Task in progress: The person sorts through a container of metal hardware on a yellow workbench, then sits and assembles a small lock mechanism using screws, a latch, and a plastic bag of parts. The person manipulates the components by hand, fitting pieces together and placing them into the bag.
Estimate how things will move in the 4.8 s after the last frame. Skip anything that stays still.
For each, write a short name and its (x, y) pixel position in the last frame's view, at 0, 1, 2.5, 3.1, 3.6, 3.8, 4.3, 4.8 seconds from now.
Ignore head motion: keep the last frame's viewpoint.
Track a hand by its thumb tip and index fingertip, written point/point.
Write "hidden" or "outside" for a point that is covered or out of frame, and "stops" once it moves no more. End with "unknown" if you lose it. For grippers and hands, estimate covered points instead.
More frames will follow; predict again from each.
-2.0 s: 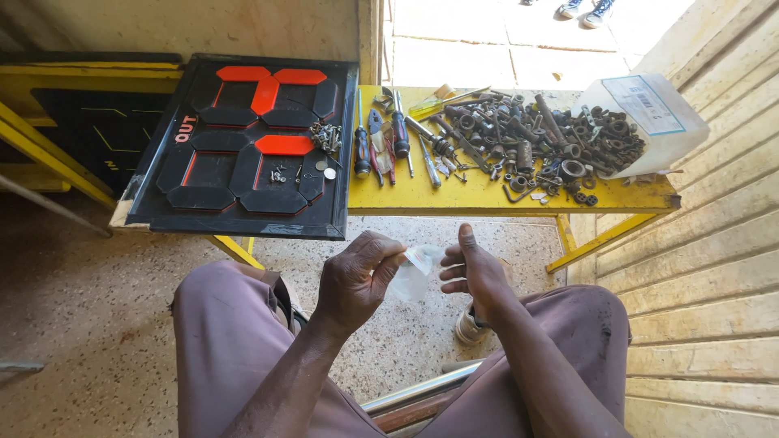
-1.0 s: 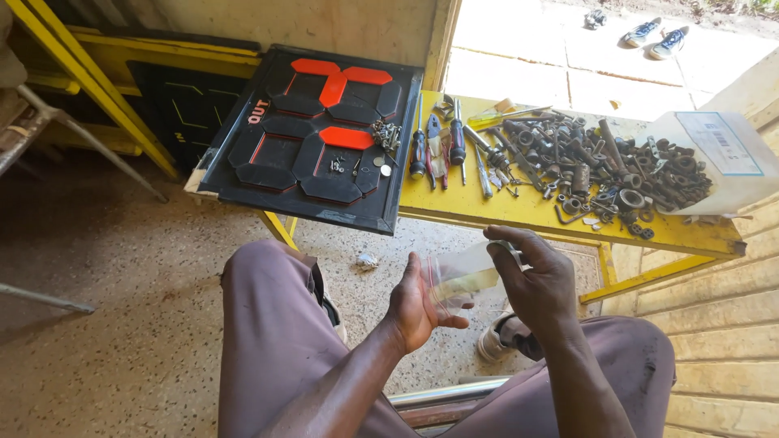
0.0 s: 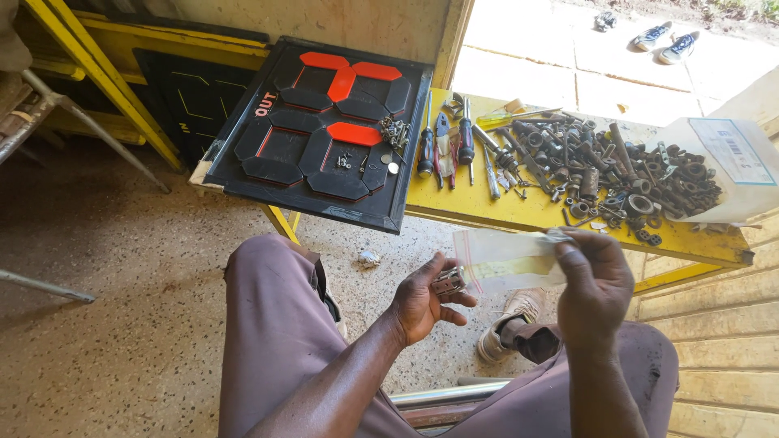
clear zip plastic bag: (509, 260) (488, 357) (469, 351) (462, 342) (467, 340) (469, 347) (462, 347) (456, 350)
left hand: (440, 253)/(464, 266) (451, 257)/(463, 258) (436, 256)/(439, 243) (437, 248)/(438, 240) (444, 242)/(448, 253) (434, 236)/(434, 253) (445, 240)/(441, 251) (438, 234)/(434, 251)
right hand: (562, 245)/(565, 237) (478, 278)/(470, 261) (458, 292)/(462, 273) (457, 280)/(458, 262) (470, 272)/(469, 265) (464, 281)/(465, 272) (455, 283)/(456, 274) (453, 282)/(447, 267)

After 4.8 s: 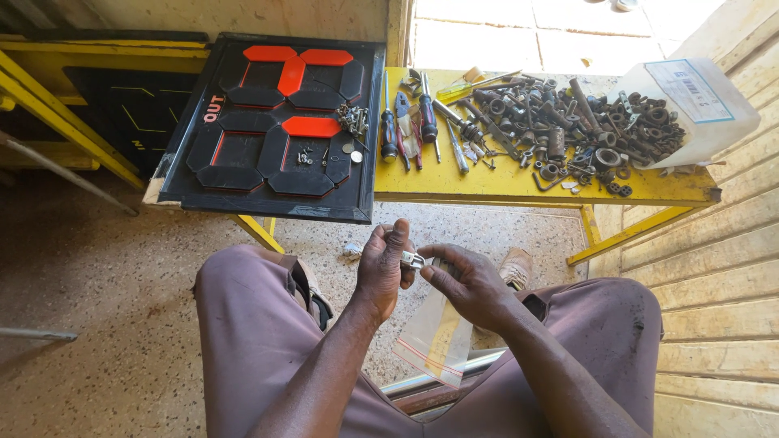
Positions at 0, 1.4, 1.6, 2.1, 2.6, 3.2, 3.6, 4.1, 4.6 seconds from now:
clear zip plastic bag: (436, 335) (432, 329) (430, 328) (436, 322) (435, 327) (420, 328) (444, 327) (448, 332) (441, 345)
metal toggle latch: (410, 259) (420, 253) (417, 251) (436, 246) (430, 253) (423, 261) (418, 266) (419, 271) (401, 269)
left hand: (403, 221)/(403, 238) (401, 225)/(407, 238) (400, 226)/(407, 239) (430, 244)/(427, 234) (429, 254)/(433, 249) (420, 243)/(424, 243) (412, 245)/(421, 243) (414, 255)/(427, 252) (389, 230)/(401, 238)
right hand: (424, 268)/(417, 253) (449, 251)/(436, 248) (448, 250)/(437, 250) (448, 244)/(438, 250) (439, 247)/(433, 256) (436, 237)/(427, 245) (455, 247)/(440, 230) (433, 258)/(419, 251) (430, 278)/(421, 277)

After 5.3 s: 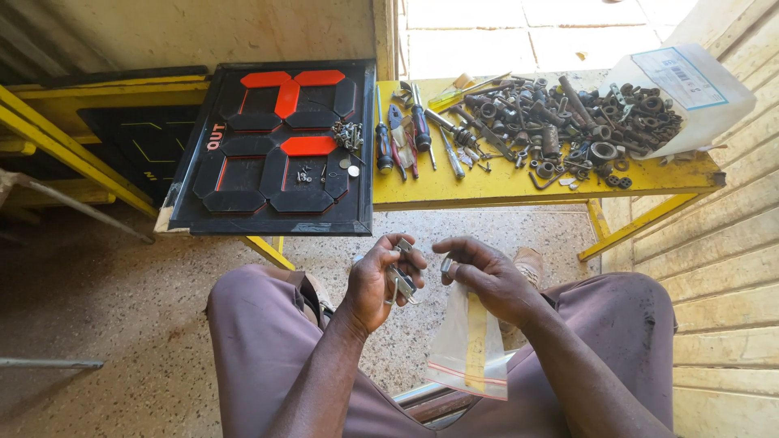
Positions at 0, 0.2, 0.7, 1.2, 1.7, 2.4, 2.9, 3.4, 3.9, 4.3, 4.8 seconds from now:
clear zip plastic bag: (469, 344) (468, 348) (459, 346) (455, 343) (460, 362) (456, 356) (459, 348) (459, 347) (466, 341) (465, 336) (463, 333)
metal toggle latch: (400, 277) (397, 269) (396, 267) (397, 266) (393, 269) (396, 264) (403, 263) (403, 256) (408, 255) stops
small metal catch plate: (447, 263) (437, 267) (430, 262) (423, 264) (416, 285) (420, 279) (424, 275) (426, 271) (433, 265) (437, 260) (442, 253)
left hand: (395, 253)/(409, 241) (386, 248)/(399, 232) (379, 244)/(390, 224) (382, 242)/(387, 226) (376, 241)/(391, 225) (385, 240)/(396, 224) (394, 238)/(399, 224) (385, 249)/(397, 222) (399, 249)/(395, 230) (401, 246)/(400, 235) (396, 251)/(394, 233)
right hand: (451, 269)/(436, 246) (443, 272)/(435, 256) (431, 270)/(425, 248) (425, 273)/(424, 255) (417, 298)/(420, 282) (423, 293)/(426, 280) (431, 274)/(427, 270) (434, 273)/(432, 265) (444, 261)/(441, 259) (442, 259)/(438, 245) (442, 263)/(440, 243)

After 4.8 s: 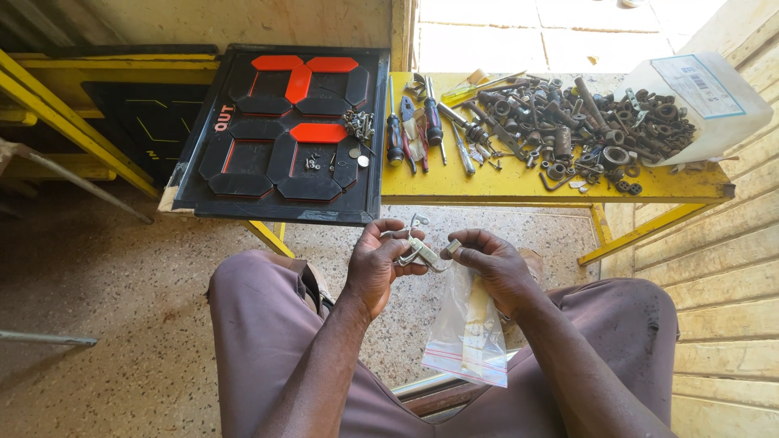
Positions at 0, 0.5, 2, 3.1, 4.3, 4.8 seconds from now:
metal toggle latch: (420, 249) (421, 244) (434, 260) (423, 263) (427, 248) (419, 260)
left hand: (404, 244)/(402, 225) (408, 241)/(398, 215) (425, 250)/(427, 236) (416, 245)/(428, 246) (434, 246)/(434, 239) (416, 230)/(436, 238)

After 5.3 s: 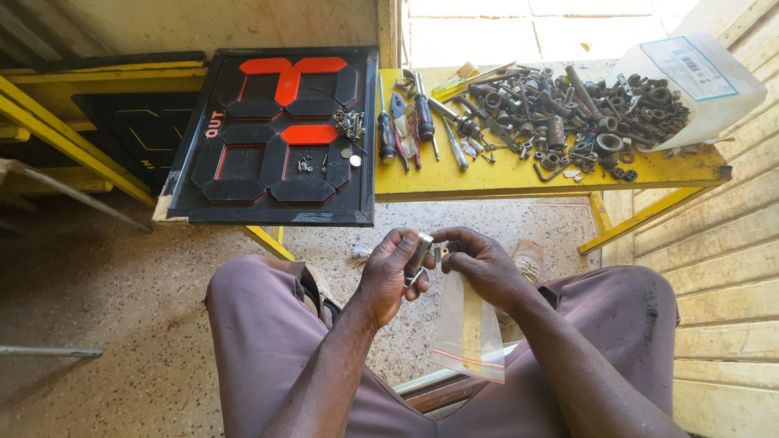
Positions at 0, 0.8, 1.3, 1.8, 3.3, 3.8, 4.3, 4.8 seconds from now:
clear zip plastic bag: (469, 328) (482, 338) (472, 328) (455, 352) (453, 331) (460, 329) (453, 349) (455, 345)
metal toggle latch: (416, 258) (425, 272) (413, 257) (398, 253) (405, 261) (415, 269) (395, 267) (398, 267)
small metal catch plate: (441, 252) (442, 266) (456, 251) hidden (452, 266) (457, 258) hidden hidden
left hand: (412, 231)/(422, 241) (426, 246)/(429, 257) (402, 232)/(414, 233) (383, 228)/(399, 225) (405, 240)/(410, 240) (413, 248)/(417, 248) (386, 226)/(390, 228) (403, 234)/(401, 233)
right hand: (445, 259)/(432, 237) (442, 273)/(427, 252) (464, 260)/(442, 244) (419, 274)/(422, 266) (420, 275)/(426, 265) (425, 272)/(426, 250) (405, 299)/(413, 290) (409, 285)/(410, 280)

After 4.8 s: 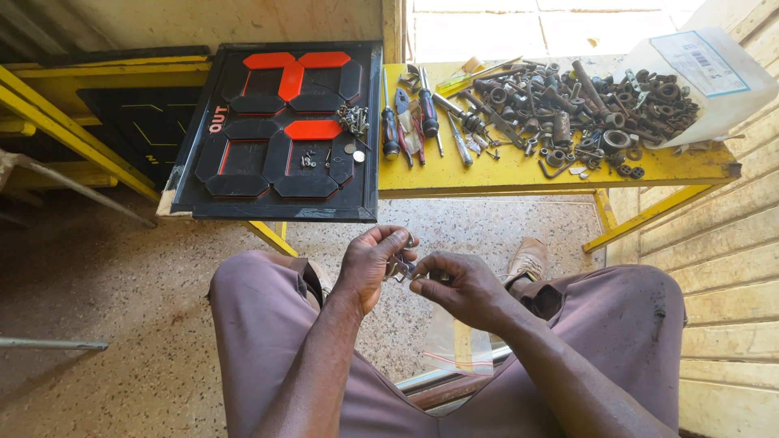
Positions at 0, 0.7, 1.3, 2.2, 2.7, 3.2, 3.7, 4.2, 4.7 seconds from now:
clear zip plastic bag: (459, 343) (470, 331) (470, 334) (454, 338) (446, 341) (436, 351) (443, 339) (451, 321) (456, 333)
metal toggle latch: (402, 264) (428, 267) (428, 261) (420, 264) (417, 265) (416, 264) (412, 277) (421, 271) (426, 258)
left hand: (407, 232)/(405, 230) (429, 259)/(441, 251) (441, 273)/(444, 256) (419, 234)/(431, 253) (408, 231)/(421, 252) (401, 226)/(418, 249) (414, 231)/(427, 270) (421, 241)/(439, 264) (419, 258)/(429, 268)
right hand: (413, 282)/(414, 277) (440, 256)/(441, 252) (449, 241)/(445, 260) (431, 258)/(431, 250) (420, 259)/(418, 248) (421, 259)/(411, 248) (418, 269)/(419, 260) (437, 258)/(439, 254) (437, 263)/(426, 246)

